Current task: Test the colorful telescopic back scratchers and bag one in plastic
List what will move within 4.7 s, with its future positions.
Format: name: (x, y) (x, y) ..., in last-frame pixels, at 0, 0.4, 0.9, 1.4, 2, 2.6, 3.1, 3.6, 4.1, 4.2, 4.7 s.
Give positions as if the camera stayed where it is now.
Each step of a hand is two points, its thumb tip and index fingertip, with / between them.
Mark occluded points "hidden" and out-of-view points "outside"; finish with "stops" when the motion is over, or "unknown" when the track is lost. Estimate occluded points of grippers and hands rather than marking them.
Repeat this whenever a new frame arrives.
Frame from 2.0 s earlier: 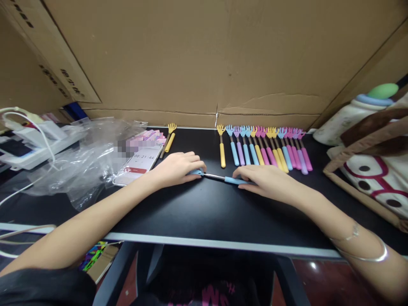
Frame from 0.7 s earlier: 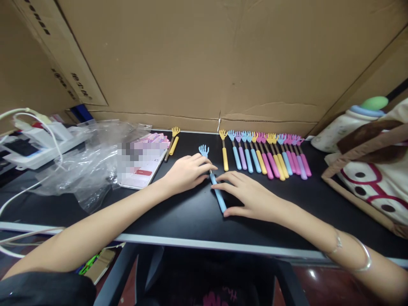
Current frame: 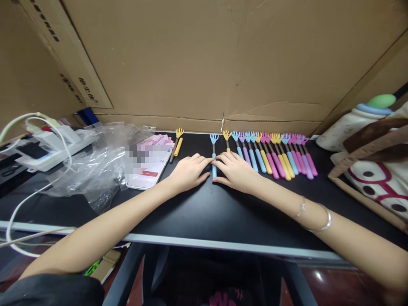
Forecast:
blue telescopic back scratcher: (214, 157) (218, 150) stops
yellow scratcher claw with metal rod: (175, 144) (175, 144) (175, 144) (176, 144) (188, 151) (209, 179) (213, 181) (211, 179) (211, 180) (211, 180) (207, 180)
yellow scratcher handle: (178, 147) (178, 147) (178, 147) (179, 147) (191, 152) (215, 173) (224, 176) (227, 184) (236, 194) (239, 196) (251, 192)
left hand: (208, 172)/(212, 160) (209, 173)/(212, 161) (210, 173)/(212, 162) (185, 151)/(183, 142) (192, 157)/(189, 152) (207, 171)/(211, 172) (212, 181)/(213, 177) (213, 181)/(213, 177) (211, 181)/(214, 178) (211, 183)/(213, 178) (208, 180)/(206, 178)
right hand: (211, 180)/(212, 163) (214, 170)/(215, 155) (217, 169)/(218, 154) (229, 174)/(227, 160) (239, 177)/(236, 170) (235, 180)/(228, 174) (233, 187)/(227, 187) (236, 194)/(234, 197) (237, 187)/(228, 191) (238, 189)/(232, 193) (253, 193)/(253, 192)

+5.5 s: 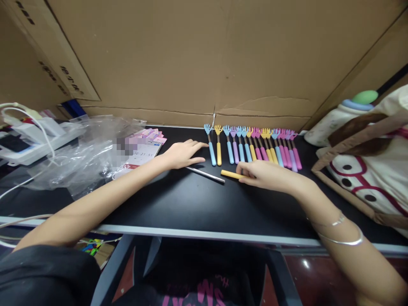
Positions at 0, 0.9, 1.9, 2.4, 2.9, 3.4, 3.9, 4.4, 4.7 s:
yellow scratcher handle: (239, 177) (241, 178) (241, 172) (244, 167) (243, 165) (242, 173) stops
left hand: (205, 159)/(207, 147) (211, 147)/(214, 140) (212, 183)/(209, 179) (211, 175)/(211, 173) (210, 171)/(211, 167) (209, 169)/(210, 166) (210, 171)/(211, 167) stops
right hand: (242, 178)/(242, 179) (243, 181)/(244, 181) (245, 181)/(242, 181) (234, 170)/(241, 175) (235, 167)/(227, 159) (230, 174)/(225, 169) (229, 176)/(223, 171) (230, 174)/(225, 169) (231, 172)/(227, 167)

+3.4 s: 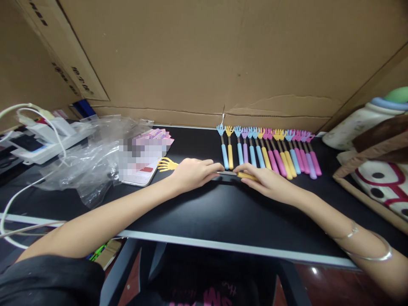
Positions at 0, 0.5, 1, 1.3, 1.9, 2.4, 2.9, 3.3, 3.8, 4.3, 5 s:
yellow scratcher claw with metal rod: (198, 170) (198, 171) (198, 172) (199, 173) (198, 172) (198, 171) (199, 173) (203, 176) (202, 171) (205, 170) (208, 159)
yellow scratcher handle: (254, 178) (253, 181) (255, 179) (255, 178) (254, 177) (255, 184) (255, 182) (255, 180) (255, 179) (258, 178) (261, 164)
left hand: (218, 174)/(219, 170) (219, 175)/(220, 172) (220, 176)/(220, 172) (220, 176)/(222, 174) (220, 175)/(224, 172) (222, 177)/(224, 172) (221, 179)/(222, 174) (224, 178)/(227, 178) (221, 175)/(226, 170) (219, 175)/(223, 166) (209, 160)/(204, 158)
right hand: (241, 179)/(234, 173) (240, 182)/(233, 175) (241, 180)/(235, 174) (242, 178)/(237, 172) (242, 177)/(235, 171) (240, 183)/(231, 181) (239, 182)/(233, 177) (241, 179)/(236, 174) (240, 179)/(233, 173) (243, 178)/(239, 175) (256, 166)/(256, 166)

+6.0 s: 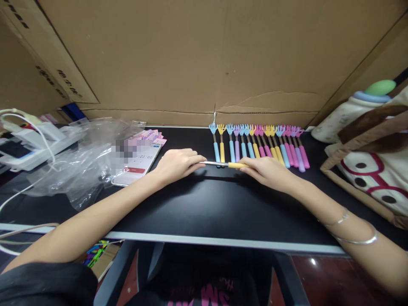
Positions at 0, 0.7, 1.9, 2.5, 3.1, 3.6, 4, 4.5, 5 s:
yellow scratcher claw with metal rod: (203, 162) (205, 172) (205, 169) (208, 175) (207, 172) (204, 172) (205, 168) (206, 160) (205, 158)
yellow scratcher handle: (246, 167) (244, 167) (242, 175) (243, 172) (242, 170) (240, 176) (241, 171) (251, 161) (251, 160)
left hand: (205, 164)/(203, 161) (211, 172)/(211, 178) (210, 171)/(209, 167) (213, 176)/(215, 181) (211, 173)/(215, 170) (211, 174)/(213, 169) (210, 170)/(217, 164) (199, 160)/(201, 158) (200, 158)/(199, 155)
right hand: (240, 168)/(241, 170) (239, 169)/(240, 166) (233, 175)/(232, 180) (236, 173)/(238, 172) (235, 174)/(232, 169) (231, 178)/(232, 179) (234, 173)/(237, 171) (246, 164)/(247, 160) (248, 163)/(252, 163)

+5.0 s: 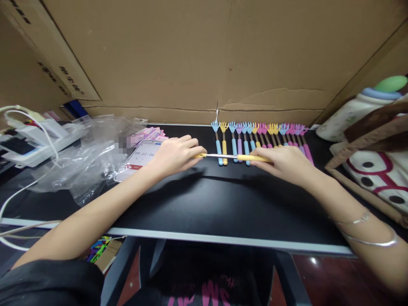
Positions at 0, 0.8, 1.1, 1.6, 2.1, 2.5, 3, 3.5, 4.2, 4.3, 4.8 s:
yellow scratcher claw with metal rod: (208, 156) (209, 159) (208, 161) (208, 159) (208, 163) (207, 159) (202, 156) (205, 160) (206, 162) (206, 161) (207, 167)
yellow scratcher handle: (254, 158) (254, 161) (252, 164) (251, 165) (249, 172) (248, 165) (244, 162) (244, 169) (243, 165) (243, 165) (241, 168)
left hand: (203, 156)/(201, 153) (204, 161)/(202, 158) (204, 161)/(200, 159) (205, 159)/(202, 156) (207, 163)/(205, 160) (203, 158)/(201, 158) (199, 156)/(197, 157) (204, 161)/(200, 158) (206, 161)/(203, 161) (206, 162)/(204, 162) (211, 168)/(209, 168)
right hand: (251, 161)/(255, 161) (248, 163)/(254, 166) (246, 165)/(249, 168) (244, 166)/(247, 172) (240, 171)/(242, 181) (244, 166)/(252, 172) (246, 164)/(254, 172) (245, 167)/(261, 178) (242, 167)/(254, 175) (242, 168)/(254, 174) (240, 171)/(249, 172)

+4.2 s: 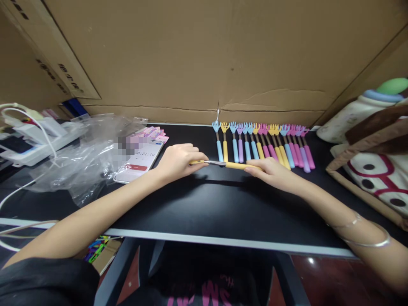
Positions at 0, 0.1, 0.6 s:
left hand: (207, 162)/(204, 161) (207, 162)/(204, 163) (212, 169)/(209, 169)

